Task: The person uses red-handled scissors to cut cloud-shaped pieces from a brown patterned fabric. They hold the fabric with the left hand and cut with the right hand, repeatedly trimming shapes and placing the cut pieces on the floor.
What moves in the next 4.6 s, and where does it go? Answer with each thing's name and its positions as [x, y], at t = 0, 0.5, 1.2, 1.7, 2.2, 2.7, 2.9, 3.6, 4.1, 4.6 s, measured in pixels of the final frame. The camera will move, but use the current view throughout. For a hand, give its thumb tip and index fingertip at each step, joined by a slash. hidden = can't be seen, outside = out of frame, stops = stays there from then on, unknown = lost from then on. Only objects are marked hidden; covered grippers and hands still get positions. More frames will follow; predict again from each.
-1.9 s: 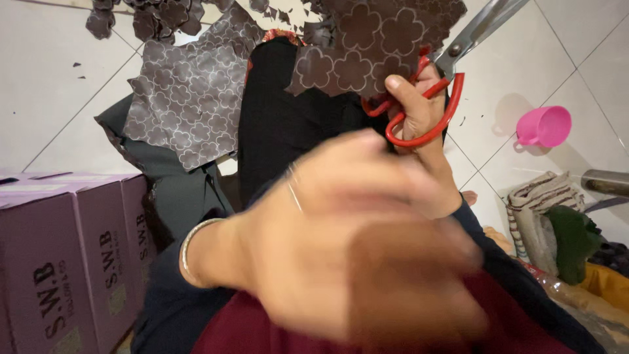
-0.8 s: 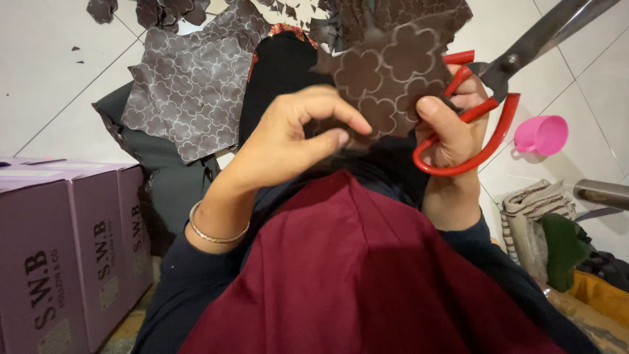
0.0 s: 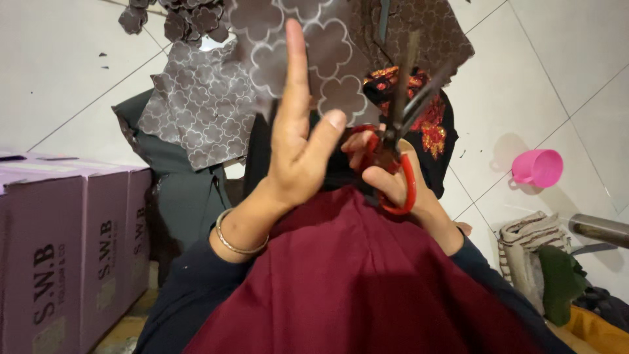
red-handled scissors: [392, 133] [466, 83] [408, 100] [351, 141] [349, 142] [348, 141] [348, 142] [351, 137] [340, 134] [357, 170]
small brown fabric piece with flower outlines: [297, 54] [343, 70] [244, 108] [254, 124] [254, 135] [253, 138] [253, 137] [256, 131] [236, 112] [254, 123]
left hand: [335, 119]/[292, 35] [377, 173]/[361, 141] [317, 103]/[330, 68] [322, 101]/[310, 66] [325, 106]/[311, 74] [330, 109]/[317, 78] [331, 108]/[318, 79] [334, 103]/[323, 73] [319, 95]/[313, 65] [345, 132]/[346, 98]
right hand: [366, 171]/[360, 145] [400, 119]/[398, 110] [372, 145]/[368, 122] [353, 182]/[330, 145] [357, 188]/[335, 161] [370, 183]/[345, 172] [369, 185]/[344, 171] [368, 180]/[346, 167] [344, 176]/[330, 163] [349, 218]/[338, 186]

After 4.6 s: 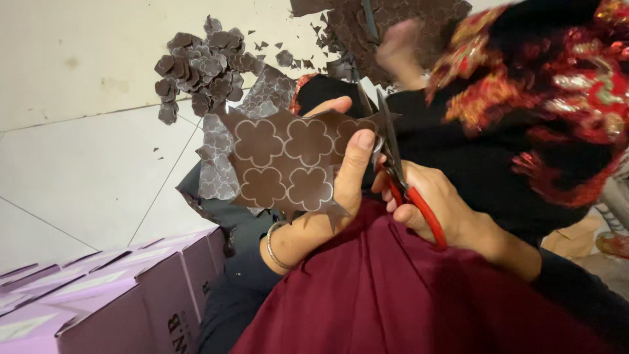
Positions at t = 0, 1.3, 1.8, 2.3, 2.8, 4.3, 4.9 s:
red-handled scissors: [393, 165] outside outside [443, 14] [442, 17] [449, 24] [457, 21]
small brown fabric piece with flower outlines: [290, 160] outside outside outside outside outside outside
left hand: [370, 137]/[359, 108] outside outside outside outside outside/[407, 15] outside/[407, 3]
right hand: [402, 212]/[382, 186] outside/[433, 28] [455, 4]/[423, 40] [464, 18]/[428, 50] [466, 23]/[434, 56] [473, 25]/[449, 62] [454, 30]/[441, 54]

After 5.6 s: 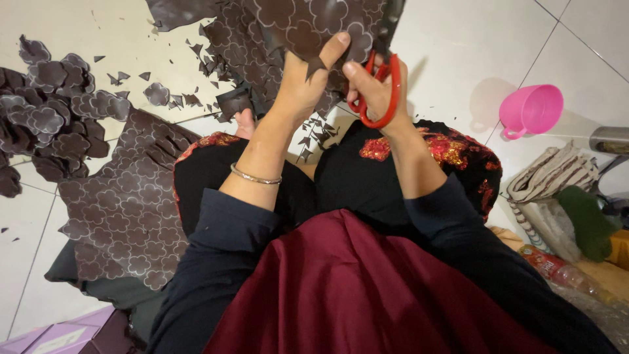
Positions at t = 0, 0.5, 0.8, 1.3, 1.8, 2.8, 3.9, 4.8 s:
red-handled scissors: [383, 41] [360, 55] [348, 59] [348, 64] [352, 66] [357, 68] [362, 72] [363, 78]
small brown fabric piece with flower outlines: [314, 22] [290, 14] [282, 12] [286, 16] [295, 18] [301, 22] [268, 21] [259, 21]
left hand: [342, 38]/[343, 50] [298, 2]/outside outside outside/[296, 6] outside/[292, 10] [301, 0]/[297, 6] [297, 8]/[290, 11] [291, 8]/[287, 6]
right hand: [350, 66]/[350, 69] [345, 77]/[348, 79] [336, 89]/[346, 91] [335, 94]/[347, 94] [337, 94]/[353, 96] [352, 95]/[364, 103] [365, 95]/[359, 104] [377, 96]/[370, 116]

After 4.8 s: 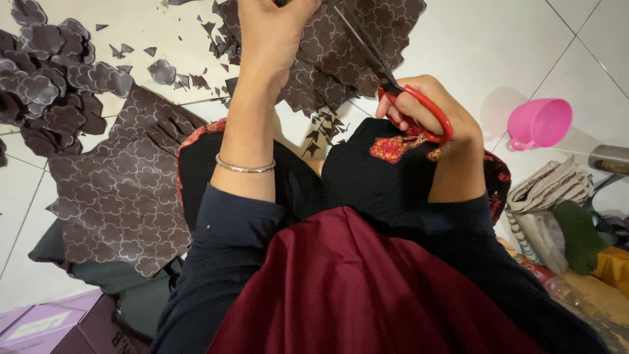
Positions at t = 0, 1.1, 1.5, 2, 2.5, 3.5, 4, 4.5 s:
red-handled scissors: [383, 75] [384, 72] [384, 72] [379, 71] [376, 68] [376, 64] stops
small brown fabric piece with flower outlines: [283, 3] [302, 0] [308, 2] [329, 11] [337, 16] [335, 15] stops
left hand: outside outside [329, 2]/outside [347, 24]/outside [353, 33]/outside [352, 29]/outside [351, 27]/outside [347, 31]/outside
right hand: [396, 94]/[385, 115] [402, 91]/[383, 113] [398, 91]/[383, 115] [391, 87]/[371, 106] [388, 90]/[366, 101] [393, 87]/[382, 107] [397, 87]/[387, 109] [399, 87]/[393, 109]

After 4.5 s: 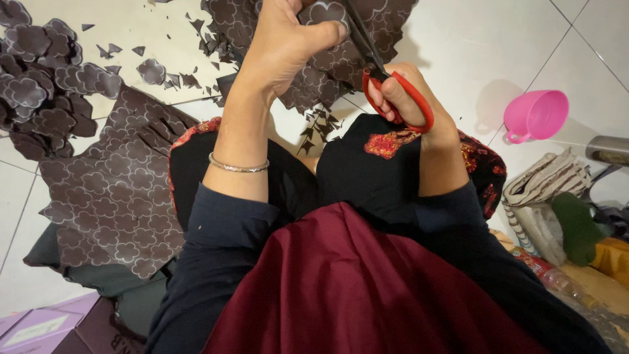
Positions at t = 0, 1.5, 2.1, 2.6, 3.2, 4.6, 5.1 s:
red-handled scissors: [374, 63] [361, 56] [364, 51] [364, 69] [363, 51] [368, 53] [368, 54]
small brown fabric piece with flower outlines: [322, 14] [331, 8] [321, 5] [302, 3] [343, 12] [339, 11] [335, 11]
left hand: [339, 30]/outside outside outside outside [347, 11]/[342, 2] [350, 10]/[318, 27] [346, 14]/[318, 31]
right hand: [392, 85]/[387, 107] [365, 79]/[358, 98] [369, 64]/[360, 94] [357, 79]/[367, 99] [363, 76]/[341, 70] [385, 76]/[361, 89] [386, 78]/[367, 95]

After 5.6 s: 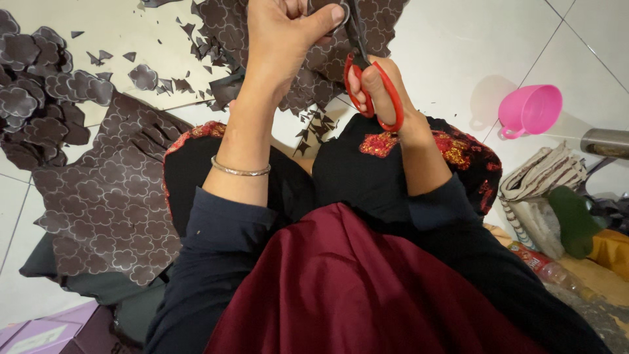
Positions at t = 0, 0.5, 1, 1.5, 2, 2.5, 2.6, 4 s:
small brown fabric piece with flower outlines: [325, 7] [305, 5] [320, 5] [329, 8] [331, 7] [330, 7] [330, 7] [338, 12]
left hand: [336, 7]/[315, 26] [326, 6]/[319, 7] [329, 11]/[320, 13] [337, 12]/[330, 13] [338, 14]/[331, 15] [337, 13]/[329, 17] [337, 12]/[329, 16] [342, 21]/[329, 20]
right hand: [373, 72]/[357, 92] [370, 57]/[352, 73] [355, 74]/[338, 67] [359, 68]/[340, 71] [372, 72]/[346, 78] [375, 72]/[343, 77] [377, 72]/[347, 79] [383, 74]/[345, 82]

